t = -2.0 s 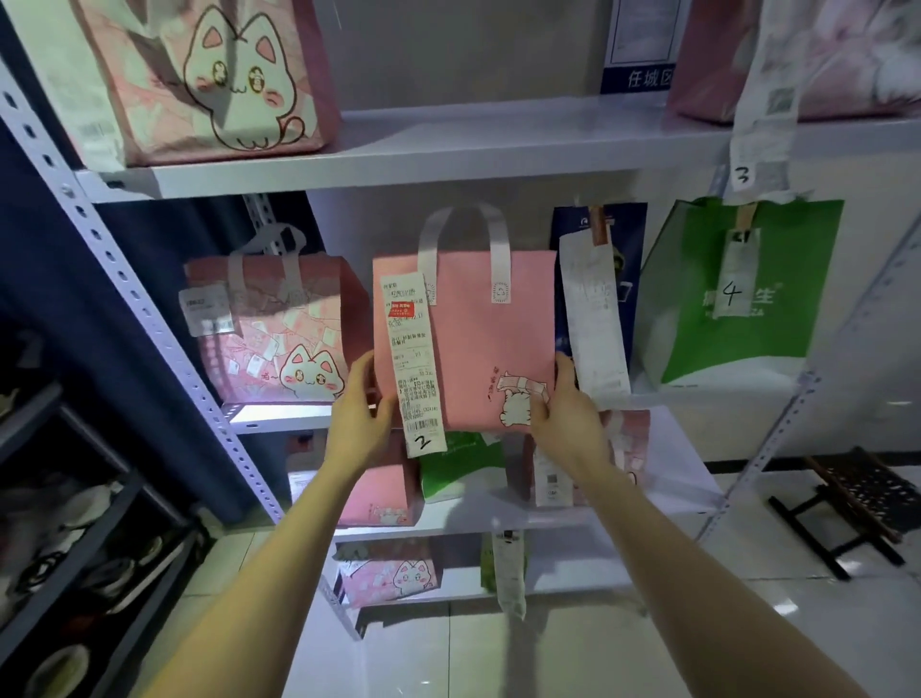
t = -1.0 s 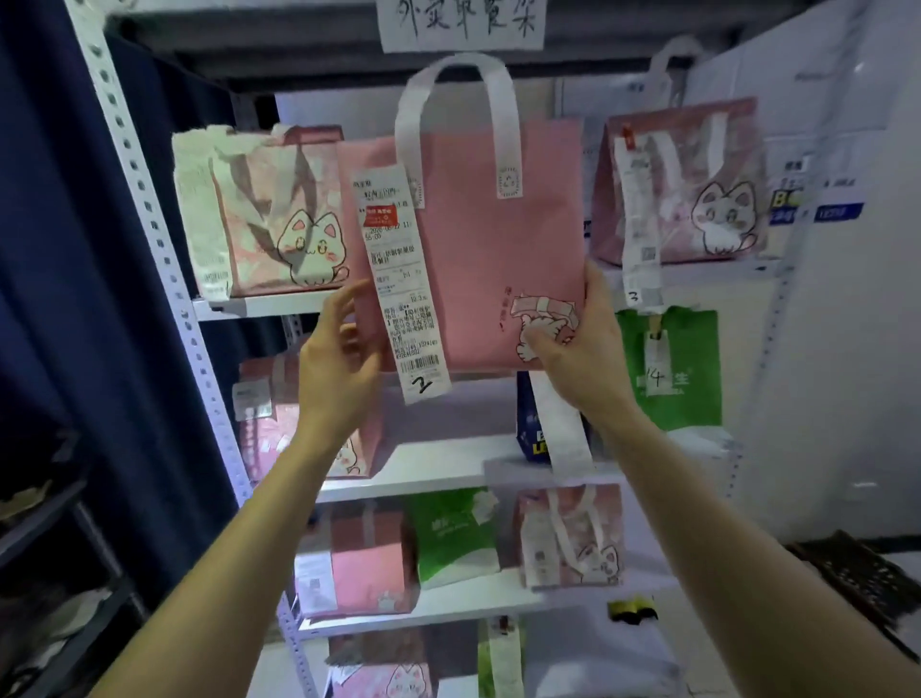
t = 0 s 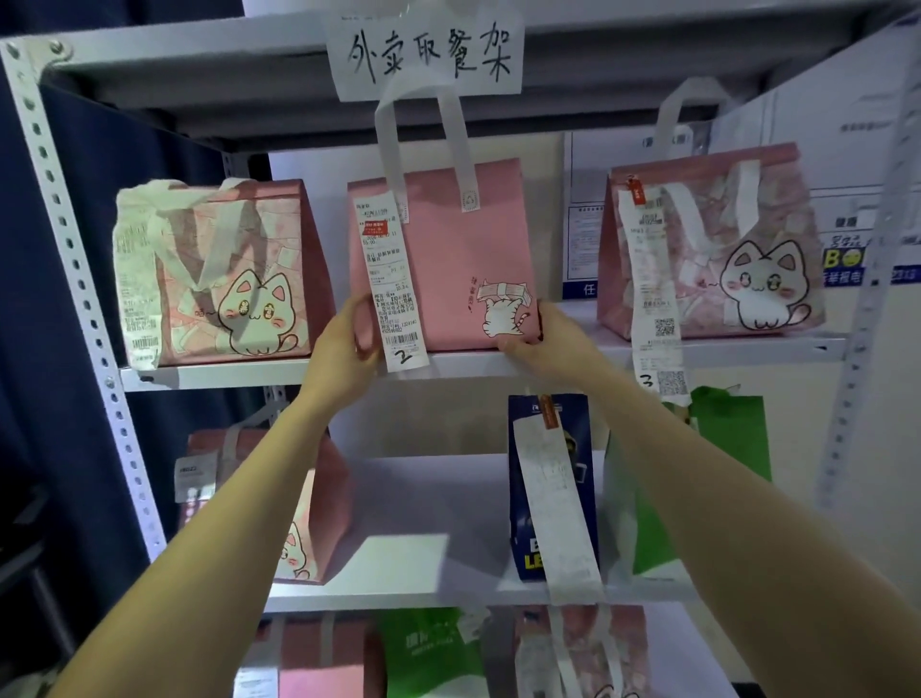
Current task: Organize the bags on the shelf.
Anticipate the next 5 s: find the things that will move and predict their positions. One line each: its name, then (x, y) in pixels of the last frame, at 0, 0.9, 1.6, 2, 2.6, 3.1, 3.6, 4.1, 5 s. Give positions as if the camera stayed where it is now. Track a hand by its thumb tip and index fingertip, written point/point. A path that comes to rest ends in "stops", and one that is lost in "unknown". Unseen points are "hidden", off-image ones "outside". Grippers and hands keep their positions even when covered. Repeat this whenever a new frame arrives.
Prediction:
plain pink bag with receipt marked 2: (443, 262) (442, 291) stops
blue paper bag with long receipt: (553, 486) (553, 486) (553, 486) (553, 486) (554, 479) (509, 474) (380, 482) (371, 484) (362, 505)
pink patterned cat bag with small printed label: (259, 504) (259, 504) (259, 504) (259, 504) (259, 504) (259, 504) (259, 504) (269, 500) (213, 652)
left hand: (384, 346)/(373, 291) (240, 670)/(261, 607) outside/(260, 665) (402, 692)/(420, 620) (547, 541)/(514, 491) (511, 549)/(476, 478) (368, 564)/(346, 496) (279, 464)/(287, 446) (202, 549)/(214, 547)
right hand: (500, 339)/(521, 310) (370, 651)/(381, 595) outside/(356, 681) outside/(526, 663) (579, 562)/(598, 499) (533, 566)/(549, 501) (399, 571)/(419, 504) (352, 539)/(359, 512) outside/(306, 639)

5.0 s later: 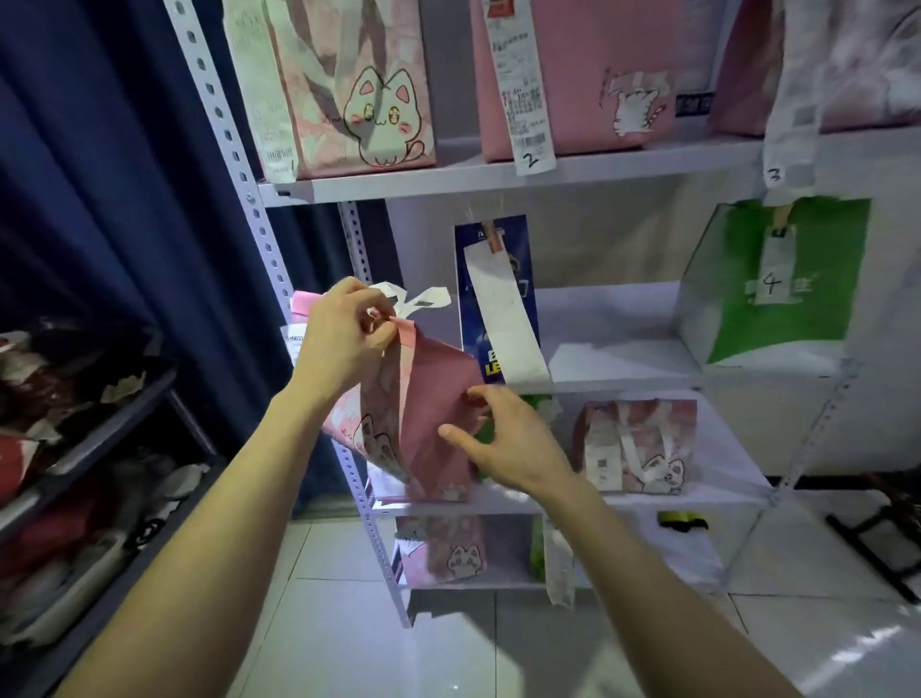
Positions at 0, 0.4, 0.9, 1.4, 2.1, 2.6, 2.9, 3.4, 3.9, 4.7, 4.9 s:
blue paper bag with long receipt: (498, 302) (498, 302) (498, 302) (498, 302) (504, 295) (486, 298) (417, 300) (354, 306) (356, 302) (417, 328) (417, 328)
pink patterned cat bag with small printed label: (396, 403) (457, 461) (539, 481) (622, 443) (635, 318) (607, 318) (525, 323) (473, 321) (479, 329) (585, 519) (616, 554)
left hand: (382, 327)/(392, 325) (498, 375)/(497, 379) (562, 377)/(586, 364) (481, 401)/(489, 389) (502, 369)/(490, 350) (473, 346)/(470, 334) (395, 354)/(417, 340) (332, 361)/(349, 340) (369, 363)/(368, 344) (552, 496)/(521, 471) (563, 499)/(534, 473)
right hand: (443, 425)/(467, 393) (505, 518)/(537, 469) (658, 484)/(648, 495) (761, 462)/(749, 473) (733, 331)/(728, 329) (684, 324)/(681, 322) (591, 317)/(590, 324) (524, 321)/(527, 324) (541, 333)/(541, 338) (682, 525)/(686, 533) (710, 557)/(718, 570)

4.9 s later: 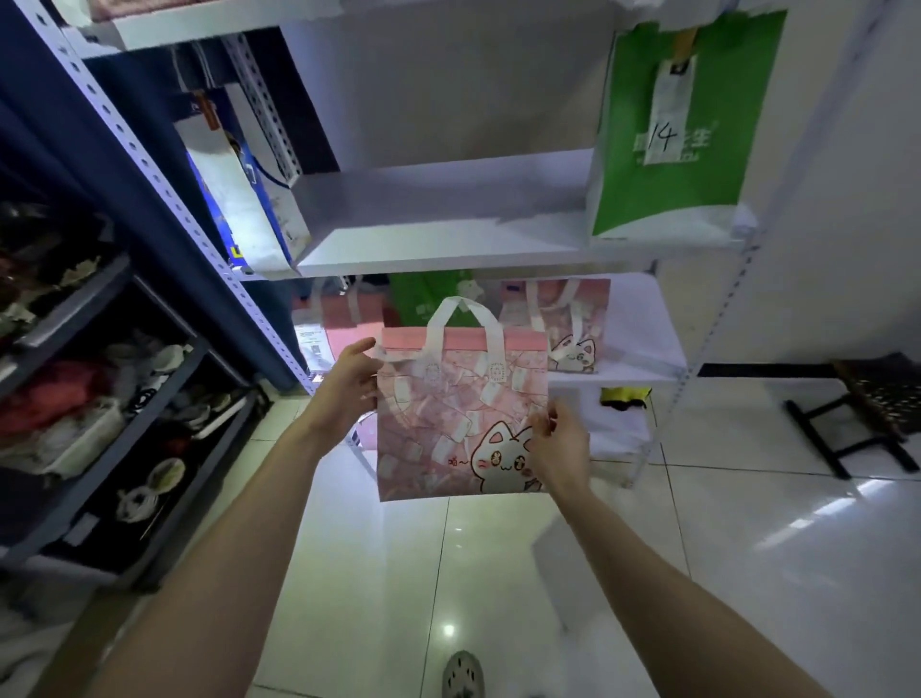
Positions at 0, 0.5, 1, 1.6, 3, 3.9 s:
pink patterned cat bag with small printed label: (463, 414) (528, 472) (527, 486) (531, 485) (562, 419) (562, 419)
left hand: (385, 362)/(383, 342) (454, 386)/(469, 388) (472, 430)/(476, 425) (505, 440)/(507, 440) (534, 482)/(527, 462) (466, 414)/(468, 404)
right hand: (543, 418)/(540, 428) (611, 467)/(618, 484) (600, 489)/(607, 500) (585, 482)/(593, 460) (589, 446)/(609, 426) (530, 400)/(540, 385)

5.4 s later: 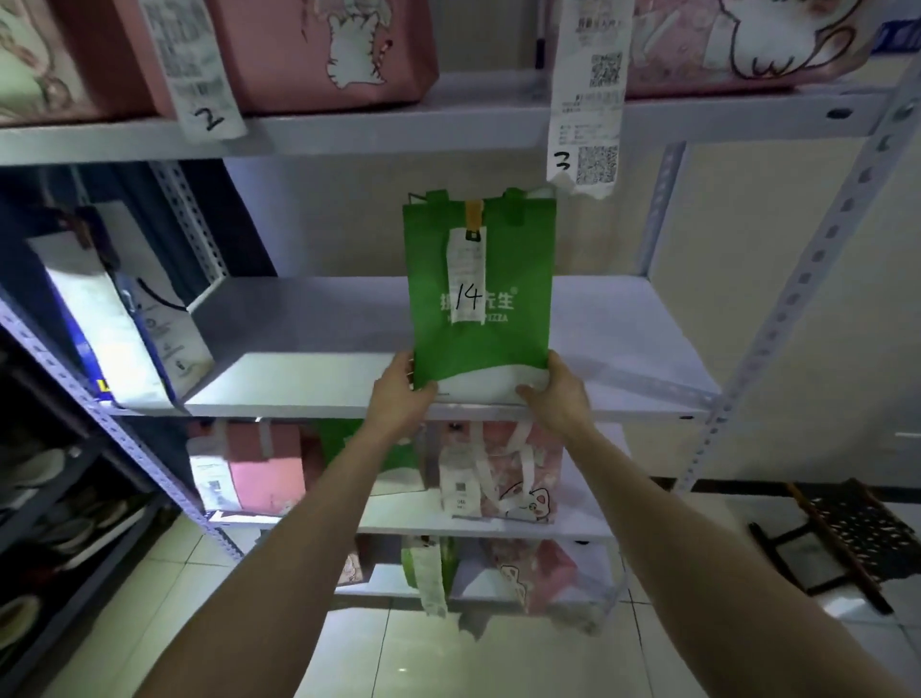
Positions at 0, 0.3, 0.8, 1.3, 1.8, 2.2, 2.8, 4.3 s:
green pizza bag marked 14: (481, 299) (353, 300) (314, 297) stops
pink patterned cat bag marked 39: (350, 564) (350, 564) (350, 564) (350, 564) (350, 564) (350, 564) (350, 564) (313, 541)
left hand: (434, 384)/(422, 353) (316, 394)/(311, 358) (280, 393)/(282, 354) (243, 446)/(245, 408) (170, 611)/(189, 570) (128, 607)/(147, 571) (113, 596)/(134, 569) (287, 588)/(275, 568)
right hand: (524, 385)/(535, 354) (409, 383)/(424, 351) (368, 387)/(389, 360) (368, 441)/(397, 412) (290, 610)/(311, 579) (227, 608)/(250, 581) (203, 617)/(227, 598) (335, 588)/(358, 564)

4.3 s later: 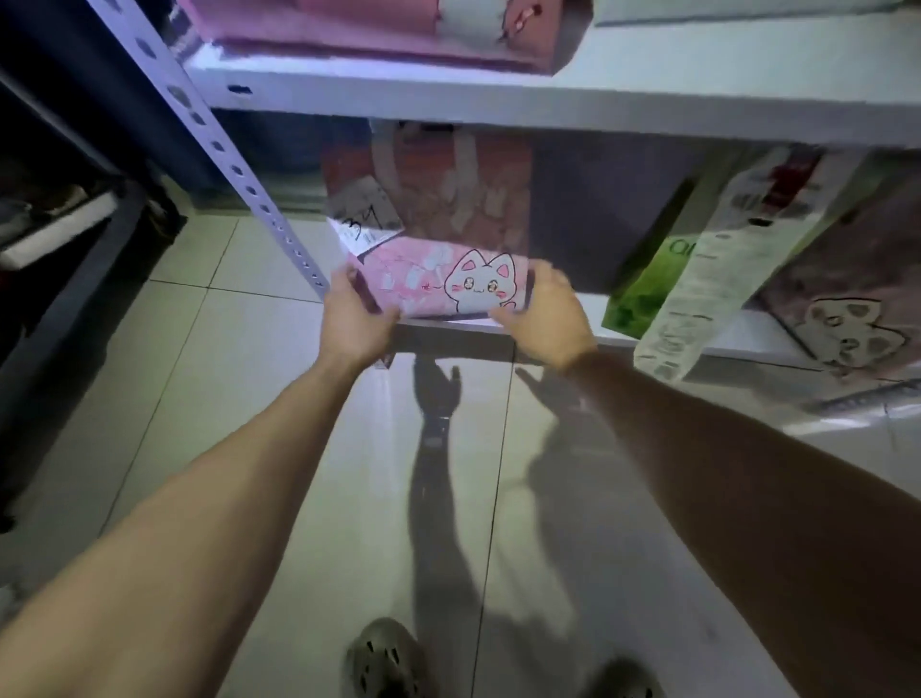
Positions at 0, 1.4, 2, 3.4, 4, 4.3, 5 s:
right hand: (494, 313)/(529, 277) outside unknown

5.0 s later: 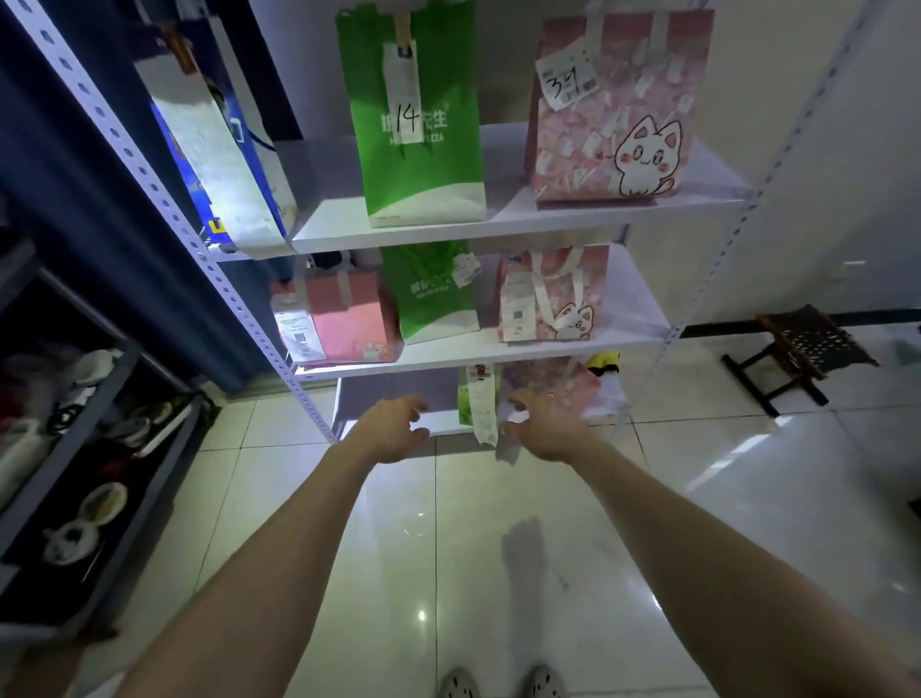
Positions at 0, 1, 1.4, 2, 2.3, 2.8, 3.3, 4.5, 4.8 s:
green Mister Pizza bag with small label: (432, 291) (432, 291) (432, 291) (432, 291) (432, 291) (432, 291) (437, 304) (448, 329) (457, 349)
left hand: (426, 430)/(425, 406) (420, 425)/(418, 402) (425, 404)/(426, 385) (462, 423)/(460, 407) (467, 429)/(466, 413) (439, 370)/(439, 357) (419, 333)/(398, 316) (410, 341)/(407, 344) (416, 364)/(414, 368)
right hand: (502, 425)/(511, 397) (485, 422)/(489, 400) (485, 408)/(491, 390) (517, 425)/(520, 410) (514, 428)/(516, 414) (486, 361)/(485, 347) (480, 346)/(480, 334) (483, 354)/(499, 331) (483, 352)/(479, 339)

